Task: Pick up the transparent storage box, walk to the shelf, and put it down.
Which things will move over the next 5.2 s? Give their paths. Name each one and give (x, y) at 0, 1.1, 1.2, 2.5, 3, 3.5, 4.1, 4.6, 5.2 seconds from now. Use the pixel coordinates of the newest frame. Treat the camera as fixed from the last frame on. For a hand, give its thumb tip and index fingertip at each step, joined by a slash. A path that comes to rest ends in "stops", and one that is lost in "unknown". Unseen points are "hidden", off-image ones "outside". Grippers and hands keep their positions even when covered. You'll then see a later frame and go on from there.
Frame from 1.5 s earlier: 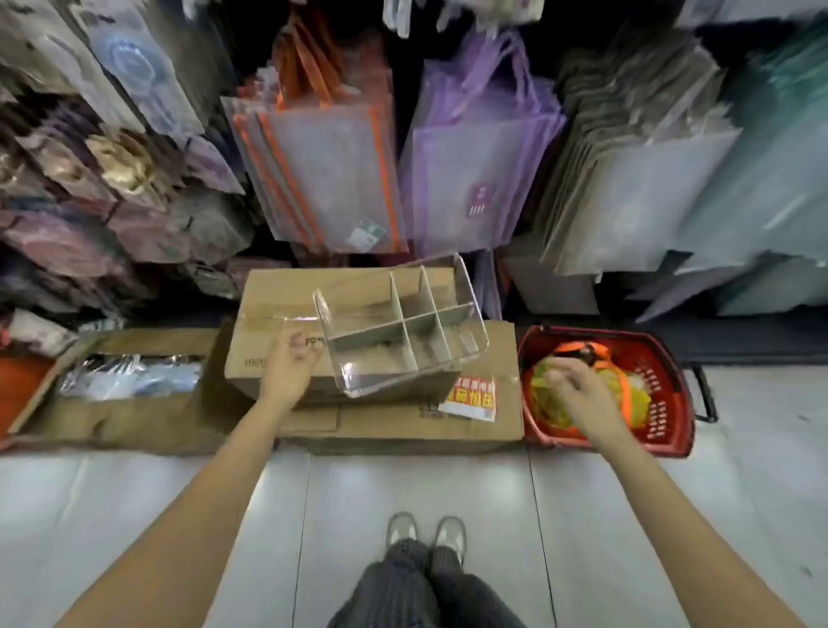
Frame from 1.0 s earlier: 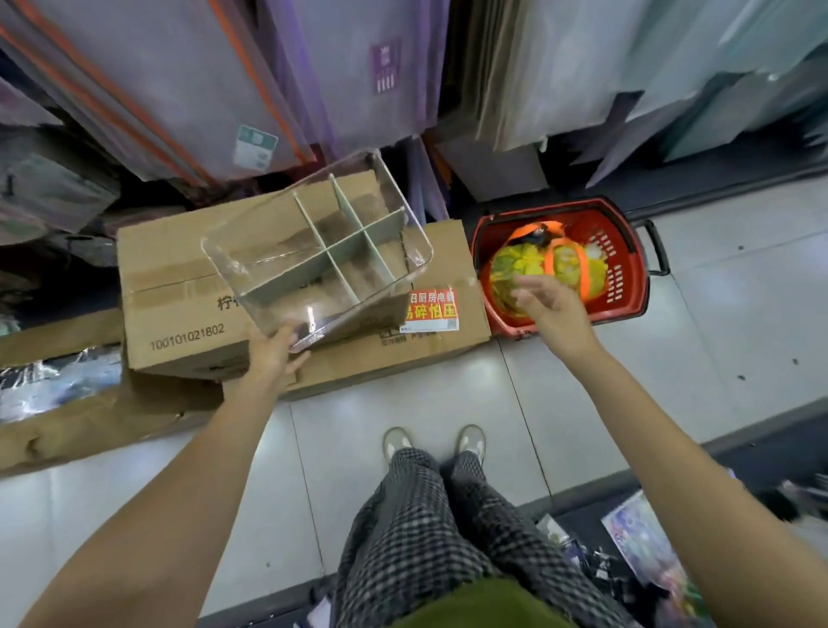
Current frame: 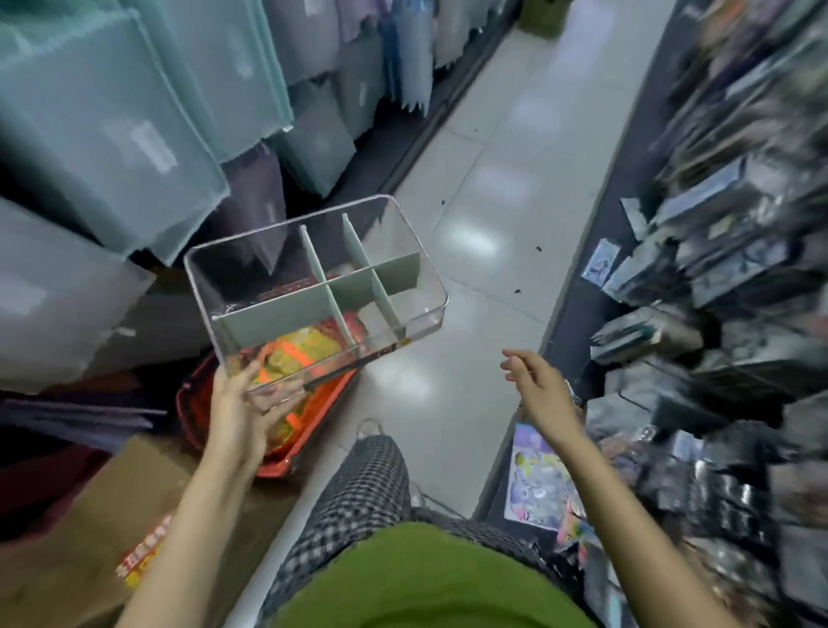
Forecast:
clear storage box with dividers: (317, 293) outside outside outside outside outside outside outside outside
left hand: (258, 366)/(250, 350) outside outside outside outside outside outside outside outside
right hand: (510, 360)/(499, 353) (672, 35)/(666, 36) outside/(673, 0) outside outside outside outside outside outside

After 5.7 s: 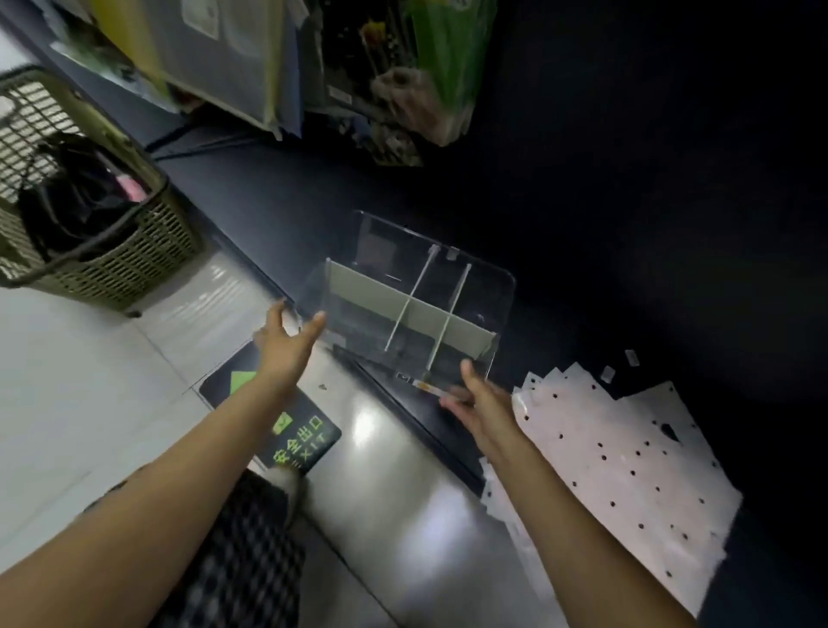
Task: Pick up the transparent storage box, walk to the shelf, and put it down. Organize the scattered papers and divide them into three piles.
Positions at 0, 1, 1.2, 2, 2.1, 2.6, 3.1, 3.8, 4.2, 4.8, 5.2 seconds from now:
clear storage box with dividers: (408, 308) (418, 294) stops
pile of pink dotted bags: (621, 486) (606, 500) (611, 502) (746, 586) (753, 598) (785, 620) (794, 627) stops
large pink dotted bag: hidden hidden hidden hidden hidden hidden (753, 583) (561, 567) (508, 448) (506, 430) (507, 422)
left hand: (323, 310)/(295, 296) (432, 434)/(450, 393) (446, 467)/(470, 431) (506, 485)/(526, 449) (508, 487)/(525, 449) (517, 505)/(530, 460) (516, 525)/(531, 481) (513, 511)/(553, 495) (527, 407)/(541, 381) (528, 458)/(545, 425) (542, 462)/(544, 416)
right hand: (461, 363)/(454, 371) (476, 479)/(492, 441) (493, 490)/(505, 452) (703, 592)/(726, 557) (659, 557)/(677, 523) (688, 576)/(702, 565) (663, 559)/(654, 535) (557, 500)/(603, 449) (553, 426)/(546, 427) (746, 595)/(790, 606) (750, 600)/(737, 589)

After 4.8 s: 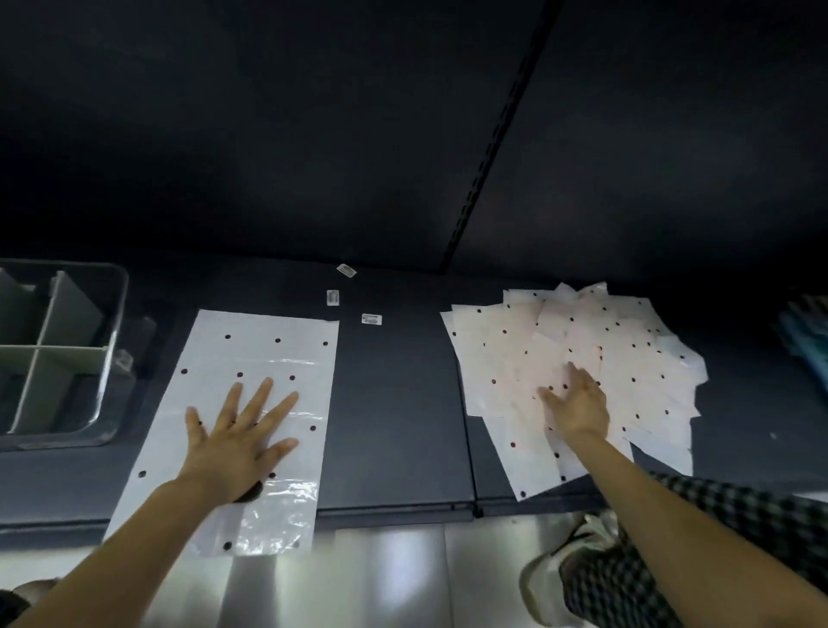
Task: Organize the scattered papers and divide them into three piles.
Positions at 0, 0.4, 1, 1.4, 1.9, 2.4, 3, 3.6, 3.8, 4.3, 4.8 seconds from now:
small pink dotted bag: hidden (581, 392) (444, 447) (371, 418) (393, 414) stops
large pink dotted bag: hidden hidden hidden hidden hidden (573, 400) (376, 371) (264, 463) (252, 457) (234, 368) (239, 416)
left hand: (291, 436)/(287, 387) (304, 427)/(285, 379) (348, 401)/(361, 402) (328, 403)/(317, 385) (370, 430)/(349, 397) (371, 445)/(369, 414) (295, 361)/(288, 353) (197, 458)/(173, 402) (190, 460)/(180, 395) (158, 417)/(161, 341) (174, 450)/(164, 402)
right hand: (543, 388)/(569, 369) (540, 387)/(531, 388) (391, 466)/(380, 468) (421, 482)/(421, 475) (563, 411)/(587, 382) (607, 415)/(594, 413) (440, 375)/(439, 393) (325, 433)/(350, 393) (315, 422)/(341, 403) (297, 336)/(309, 278) (329, 417)/(308, 407)

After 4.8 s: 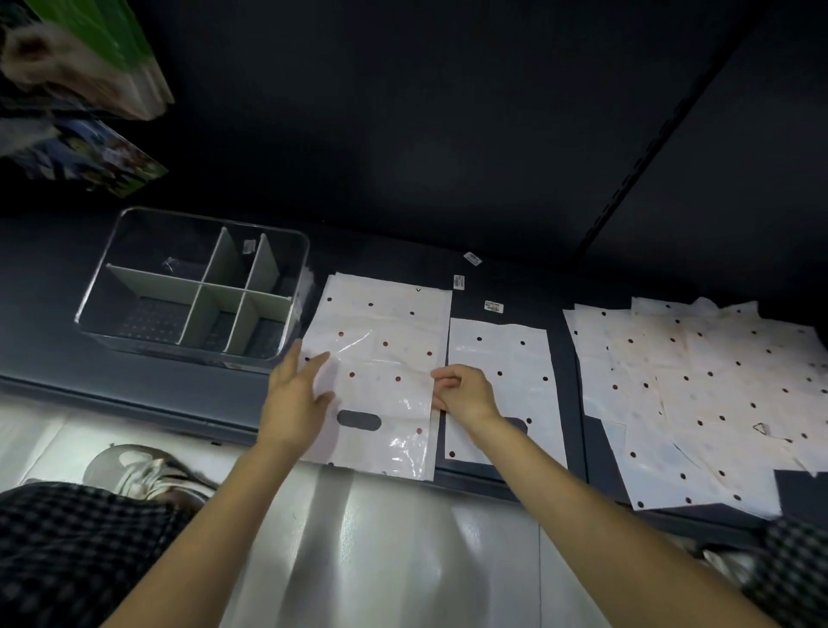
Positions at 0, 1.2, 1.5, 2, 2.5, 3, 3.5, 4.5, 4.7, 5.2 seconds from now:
small pink dotted bag: hidden (718, 423) (671, 398) (509, 407) (515, 394) (518, 392) (518, 392) hidden hidden hidden
small pink dotted bag: hidden hidden hidden hidden hidden hidden (710, 405) (539, 423) (520, 398) (536, 397)
left hand: (329, 389)/(324, 349) (446, 445)/(429, 390) (469, 419)/(468, 382) (485, 415)/(472, 386) (502, 471)/(501, 426) (499, 475)/(505, 425) (512, 465)/(517, 416) (506, 354)/(512, 319) (507, 420)/(514, 385) (527, 458)/(507, 406)
right hand: (451, 388)/(432, 376) (712, 417)/(707, 423) (643, 381)/(641, 382) (550, 419)/(547, 437) (595, 404)/(593, 383) (748, 439)/(766, 430) (653, 393)/(648, 387) (554, 374)/(558, 392) (555, 362)/(554, 371) (701, 433)/(714, 425)

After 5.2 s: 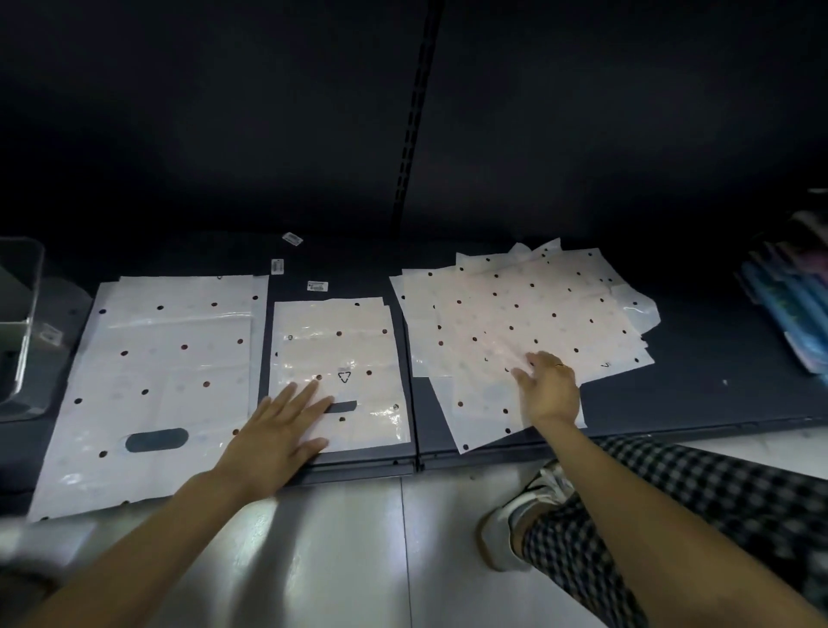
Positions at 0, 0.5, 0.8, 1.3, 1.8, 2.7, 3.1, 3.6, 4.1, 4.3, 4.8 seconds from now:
large pink dotted bag: hidden hidden hidden (547, 344) (465, 418) (131, 379) (47, 379) (47, 379) hidden hidden hidden
large pink dotted bag: hidden hidden hidden hidden hidden (464, 335) (446, 337) (254, 376) (174, 386) (165, 384) (165, 384)
large pink dotted bag: hidden hidden hidden hidden hidden hidden hidden hidden (515, 349) (498, 330) (424, 368)
left hand: (326, 439)/(330, 387) (338, 435)/(346, 395) (328, 456)/(338, 409) (327, 468)/(331, 406) (382, 430)/(348, 350) (96, 325)/(82, 292) (263, 339)/(262, 324) (189, 342)/(150, 303) (138, 360)/(120, 312) (228, 383)/(229, 342) (344, 405)/(346, 384)
right hand: (518, 367)/(531, 357) (490, 357)/(490, 354) (514, 371)/(512, 361) (526, 371)/(520, 374) (376, 321)/(377, 329) (428, 399)/(429, 391) (422, 345)/(424, 355) (423, 355)/(436, 334) (501, 360)/(502, 363) (481, 345)/(484, 353) (360, 392)/(371, 379)

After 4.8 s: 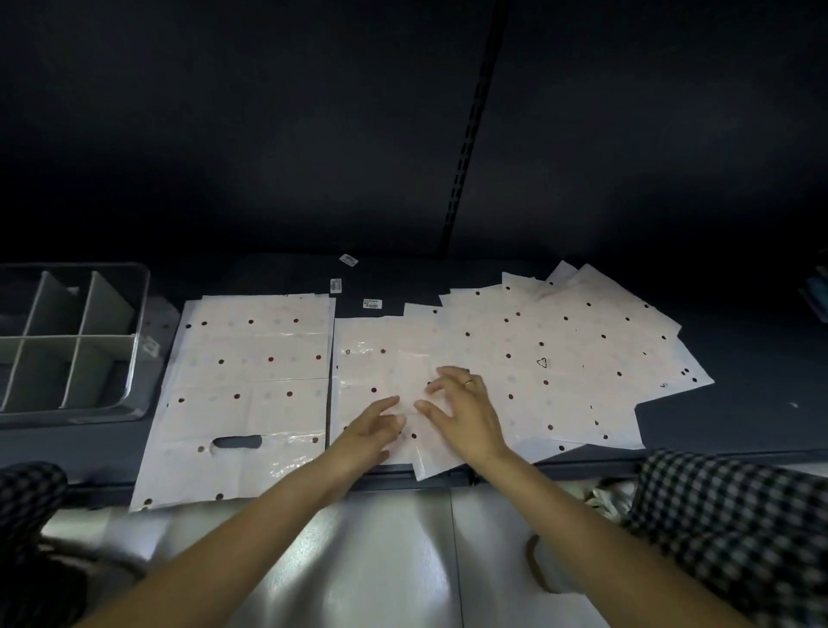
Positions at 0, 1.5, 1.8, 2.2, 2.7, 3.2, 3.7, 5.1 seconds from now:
large pink dotted bag: (479, 382) (268, 391) (252, 398) (237, 402) (237, 402) hidden hidden hidden
large pink dotted bag: hidden (475, 400) (462, 395) (371, 445) (241, 422) (239, 400) (221, 397) (236, 399)
small pink dotted bag: hidden hidden hidden hidden hidden hidden (536, 363) (414, 432)
left hand: (405, 415)/(405, 396) (194, 428)/(175, 411) (194, 411)/(150, 394) (390, 472)/(365, 391) (208, 359)/(191, 319) (239, 366)/(222, 336) (320, 433)/(323, 391) (394, 417)/(384, 365)
right hand: (417, 404)/(426, 391) (430, 436)/(438, 409) (448, 397)/(449, 405) (369, 347)/(358, 353) (353, 349)/(365, 341) (328, 343)/(351, 332) (472, 357)/(490, 329) (397, 354)/(399, 356)

